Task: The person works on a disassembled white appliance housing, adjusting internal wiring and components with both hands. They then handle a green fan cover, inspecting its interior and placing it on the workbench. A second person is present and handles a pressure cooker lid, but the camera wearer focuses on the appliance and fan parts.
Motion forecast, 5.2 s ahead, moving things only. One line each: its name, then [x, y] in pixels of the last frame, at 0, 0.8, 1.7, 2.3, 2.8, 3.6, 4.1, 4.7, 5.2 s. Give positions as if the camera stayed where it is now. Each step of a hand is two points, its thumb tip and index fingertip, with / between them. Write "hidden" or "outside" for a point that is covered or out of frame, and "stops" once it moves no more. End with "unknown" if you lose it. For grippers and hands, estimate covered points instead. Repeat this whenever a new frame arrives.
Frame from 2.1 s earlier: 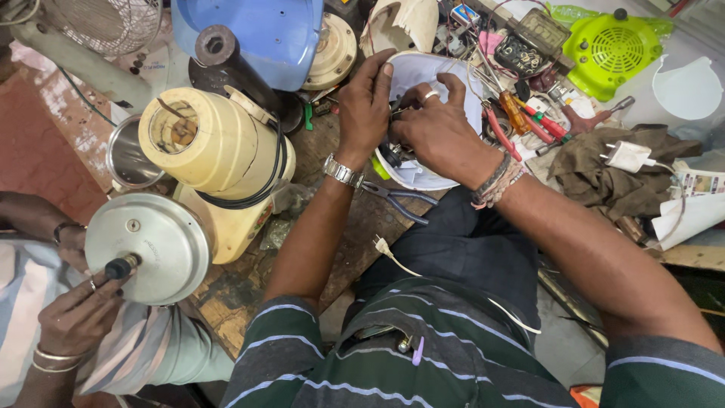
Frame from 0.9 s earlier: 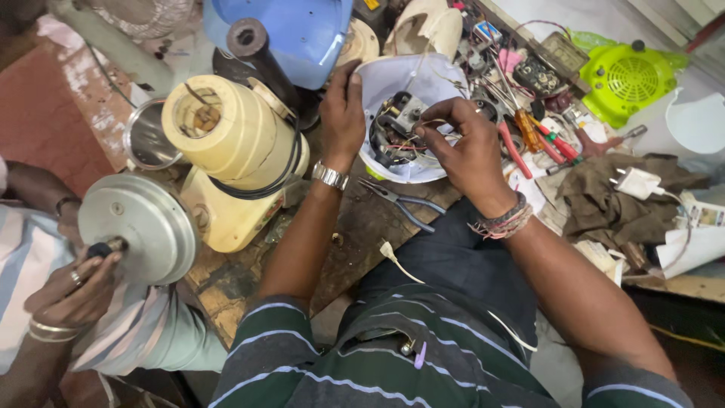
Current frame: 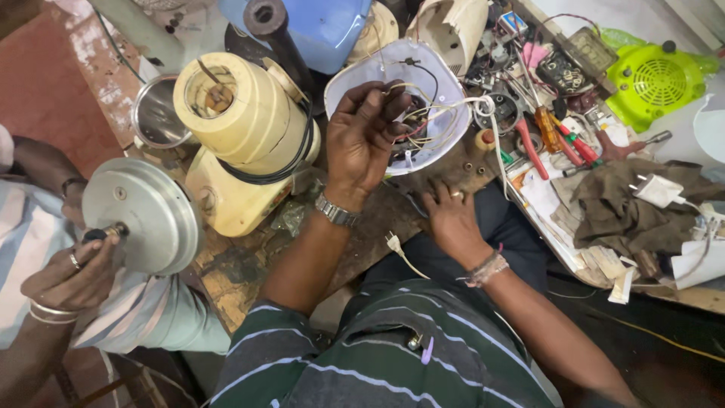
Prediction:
blue-handled pliers: [417, 204] [484, 242] [482, 201] [486, 204] [478, 201] [472, 201] [499, 228] [604, 179] [574, 153]
white knotted power cord: [484, 108] [486, 101] [487, 106] [497, 111] [498, 112] [502, 112] [517, 112] [507, 108] [512, 108]
left hand: [373, 99]/[379, 87] [448, 108]/[453, 90] [461, 124]/[459, 113] [466, 125]/[468, 112] [466, 136]/[467, 124] [467, 134]/[468, 124] [464, 130]/[464, 121] [458, 167]/[457, 160] [344, 121]/[328, 101]
right hand: [424, 216]/[424, 193] [499, 278]/[488, 278] [516, 235]/[486, 247] [522, 246]/[481, 250] [511, 240]/[474, 247] [505, 240]/[472, 247] [530, 252]/[499, 248] [514, 171]/[517, 142] [427, 128]/[419, 114]

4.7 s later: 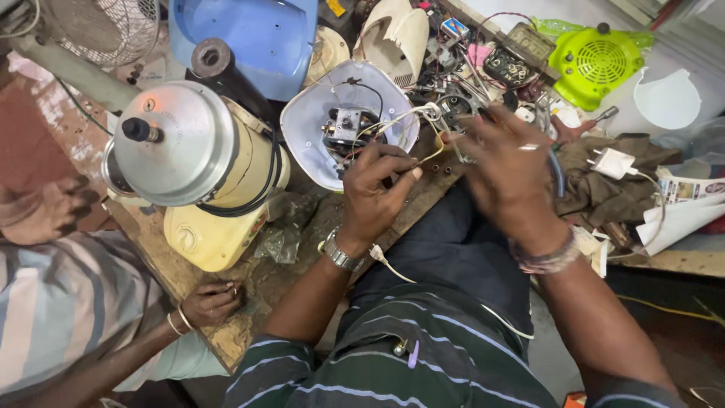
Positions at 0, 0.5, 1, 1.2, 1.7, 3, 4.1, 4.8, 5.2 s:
white appliance housing with motor: [348, 125] [342, 117] [381, 115] [392, 117] stops
blue-handled pliers: [553, 161] [522, 137] stops
left hand: [413, 171]/[410, 165] [301, 144]/[283, 127] [334, 115]/[324, 89] [347, 112]/[337, 85] [354, 118]/[344, 89] [348, 117]/[340, 88] [348, 121]/[340, 91] [347, 109]/[339, 82] [363, 107]/[362, 96]
right hand: [468, 166]/[463, 138] [375, 139]/[364, 127] [369, 135]/[375, 136] [376, 137]/[386, 138] [380, 139]/[394, 135] [388, 145]/[384, 136] [387, 146]/[390, 143] [400, 128]/[391, 117] [381, 104]/[397, 88]

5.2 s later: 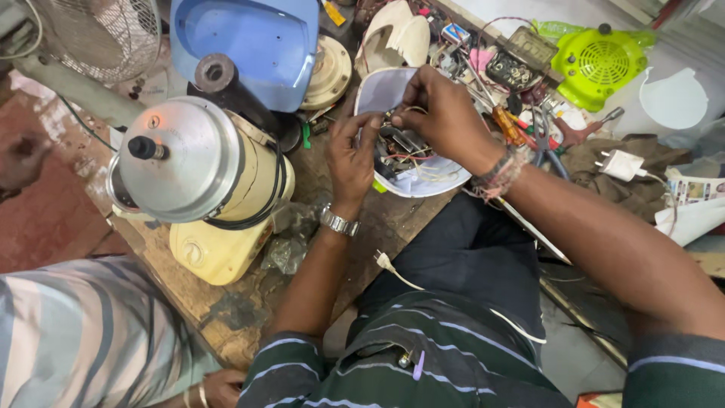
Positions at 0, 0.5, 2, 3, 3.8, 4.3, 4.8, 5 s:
left hand: [376, 121]/[374, 110] [375, 125]/[372, 126] [363, 117]/[371, 109] [364, 118]/[372, 110] [363, 116]/[372, 107] [364, 114]/[371, 106] [365, 121]/[372, 112] [368, 125]/[375, 116]
right hand: [394, 117]/[410, 100] [389, 131]/[386, 121] [396, 154]/[394, 151] [395, 159]/[390, 156] [396, 158]/[387, 153] [395, 156]/[392, 152] [393, 163]/[389, 161] [394, 169]/[390, 165]

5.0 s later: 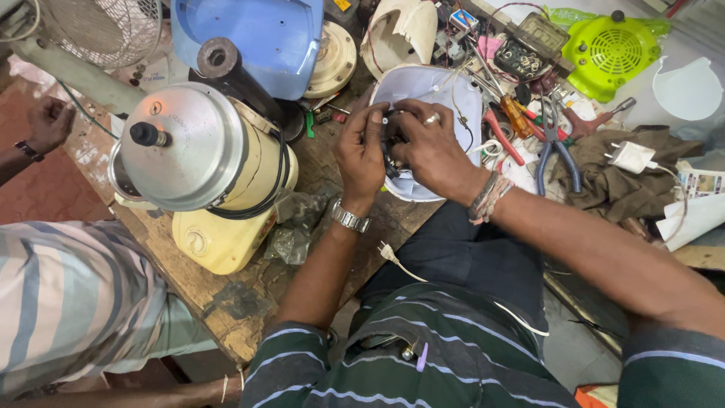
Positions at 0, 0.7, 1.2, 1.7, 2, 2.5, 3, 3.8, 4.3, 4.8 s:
white appliance housing with motor: [424, 133] [365, 107] [367, 124] stops
aluminium pressure cooker lid: [183, 145] [183, 145] [200, 138] [179, 151] [156, 125] [487, 181] [522, 180] [524, 196] [522, 170] [542, 172]
black pressure cooker whistle weight: [145, 134] [145, 134] [145, 134] [132, 127] [147, 87] [513, 249] [539, 165] [683, 173] [635, 197] [596, 194]
left hand: [376, 113]/[383, 104] [316, 116]/[310, 100] [236, 178]/[246, 164] [187, 183]/[186, 170] [225, 170]/[191, 152] [402, 172]/[414, 148] [446, 155]/[462, 137] [469, 183]/[473, 153] [470, 169]/[471, 137] [482, 175]/[483, 137]
right hand: [402, 158]/[398, 154] [482, 198]/[479, 181] [470, 240]/[465, 227] [469, 250]/[463, 238] [470, 257]/[466, 245] [533, 239]/[613, 175] [525, 238]/[590, 162] [601, 162]/[622, 156] [577, 200]/[598, 168] [551, 198]/[574, 168]

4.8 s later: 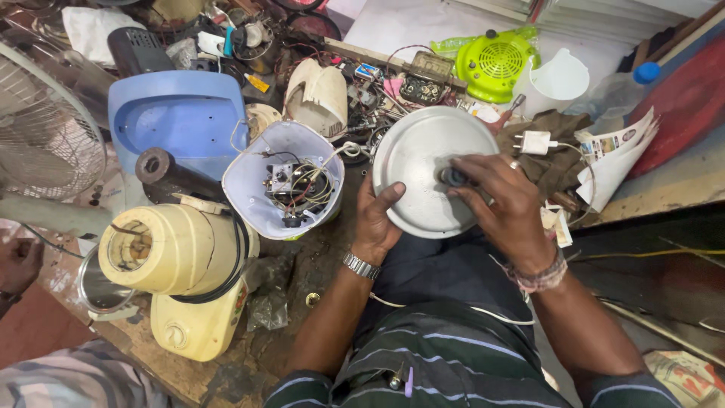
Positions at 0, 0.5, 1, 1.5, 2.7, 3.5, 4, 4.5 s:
aluminium pressure cooker lid: [434, 171] [427, 185] [426, 181] [428, 179] [166, 218] [148, 236] [155, 234] [155, 234]
black pressure cooker whistle weight: [454, 177] [594, 168] [468, 213] [495, 176] [135, 207] [113, 228] stops
left hand: [400, 188]/[396, 156] [400, 195]/[393, 169] [398, 194]/[388, 167] [401, 193]/[391, 162] [142, 269]/[123, 242] [129, 271]/[123, 259] [178, 260]/[123, 314] [269, 212]/[249, 203]
right hand: [454, 191]/[458, 160] [575, 194]/[649, 164] [458, 218]/[458, 177] [485, 192]/[503, 160] [423, 274]/[417, 246] [419, 255]/[413, 236] [421, 241]/[416, 220] [407, 189]/[408, 160]

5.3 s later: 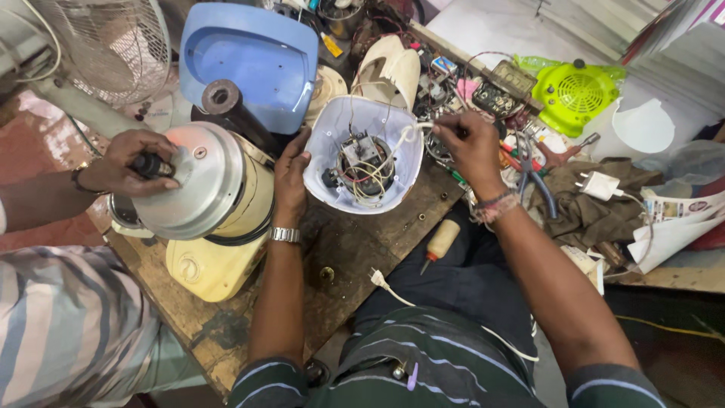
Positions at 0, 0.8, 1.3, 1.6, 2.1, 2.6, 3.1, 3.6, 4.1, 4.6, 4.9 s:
white appliance housing with motor: [362, 154] [365, 151] [375, 152] [376, 143] [393, 147] stops
small oil bottle with red nozzle: [441, 241] [453, 216] [454, 92] [448, 91] stops
white knotted power cord: [410, 131] [440, 125] stops
left hand: [308, 147]/[311, 122] [307, 150]/[310, 126] [320, 137]/[330, 114] [321, 130]/[332, 110] [340, 131]/[347, 114] [325, 172]/[296, 151] [342, 208]/[285, 180] [384, 195]/[358, 154] [384, 173]/[377, 169] [424, 238]/[414, 207] [413, 230]/[413, 205]
right hand: [433, 126]/[437, 117] [452, 230]/[459, 201] [443, 91]/[458, 67] [458, 95]/[469, 73] [463, 173]/[473, 141] [447, 258]/[465, 221] [448, 268]/[460, 230] [449, 264]/[463, 227] [436, 277]/[432, 257] [438, 279]/[434, 265] [448, 277]/[443, 264]

